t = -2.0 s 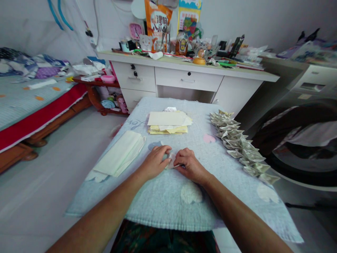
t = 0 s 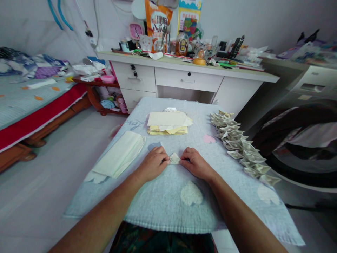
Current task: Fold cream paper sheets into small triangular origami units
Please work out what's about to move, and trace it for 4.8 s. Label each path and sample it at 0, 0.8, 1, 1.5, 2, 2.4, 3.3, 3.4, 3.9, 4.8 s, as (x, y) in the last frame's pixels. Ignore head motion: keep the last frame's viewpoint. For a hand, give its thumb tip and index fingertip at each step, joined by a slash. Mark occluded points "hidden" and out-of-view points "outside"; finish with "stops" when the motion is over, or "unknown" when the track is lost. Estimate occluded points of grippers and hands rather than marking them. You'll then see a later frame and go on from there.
left hand: (169, 161)/(168, 164) (168, 160)/(165, 163) (168, 159)/(165, 164) (169, 160)/(175, 160) (169, 160)/(175, 160) (163, 158)/(170, 156) (168, 159)/(171, 161) (168, 159)/(171, 161) (168, 160)/(171, 161) (172, 161)/(177, 158)
right hand: (180, 162)/(180, 164) (180, 161)/(183, 163) (180, 160)/(183, 163) (180, 161)/(183, 161) (173, 161)/(176, 160) (173, 161)/(177, 159) (172, 160)/(176, 159) (173, 160)/(177, 159) (183, 161)/(180, 157) (181, 161)/(179, 159)

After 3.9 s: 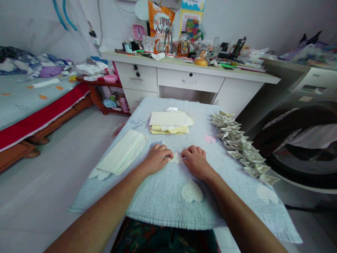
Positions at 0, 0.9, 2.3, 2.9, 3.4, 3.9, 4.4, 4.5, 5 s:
small folded cream paper piece: (176, 158) (177, 158) (180, 151) (178, 154) (176, 154) (176, 155) (178, 156) (178, 158) (177, 155)
left hand: (169, 158)/(172, 159) (173, 160)/(178, 157) (178, 159)/(179, 151) (177, 157)/(177, 148) (174, 154)/(175, 148) (178, 158)/(174, 144) (179, 158)/(178, 161) stops
right hand: (184, 160)/(181, 156) (182, 160)/(180, 158) (180, 155)/(182, 154) (182, 156)/(181, 152) (184, 157)/(178, 153) (181, 154)/(181, 151) stops

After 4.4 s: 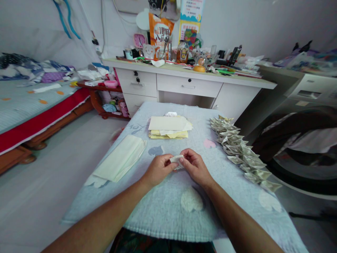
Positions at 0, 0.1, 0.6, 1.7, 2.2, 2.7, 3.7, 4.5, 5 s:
left hand: (179, 164)/(177, 167) (179, 166)/(176, 169) (179, 166)/(176, 167) (170, 165)/(174, 163) (172, 166)/(174, 166) (171, 164)/(171, 166) (172, 163)/(168, 165) (171, 160)/(177, 159) (172, 161)/(178, 160)
right hand: (180, 159)/(181, 160) (179, 159)/(180, 162) (180, 158)/(181, 162) (182, 170)/(178, 165) (179, 166)/(177, 168) (179, 167)/(178, 166) (178, 162)/(180, 165) stops

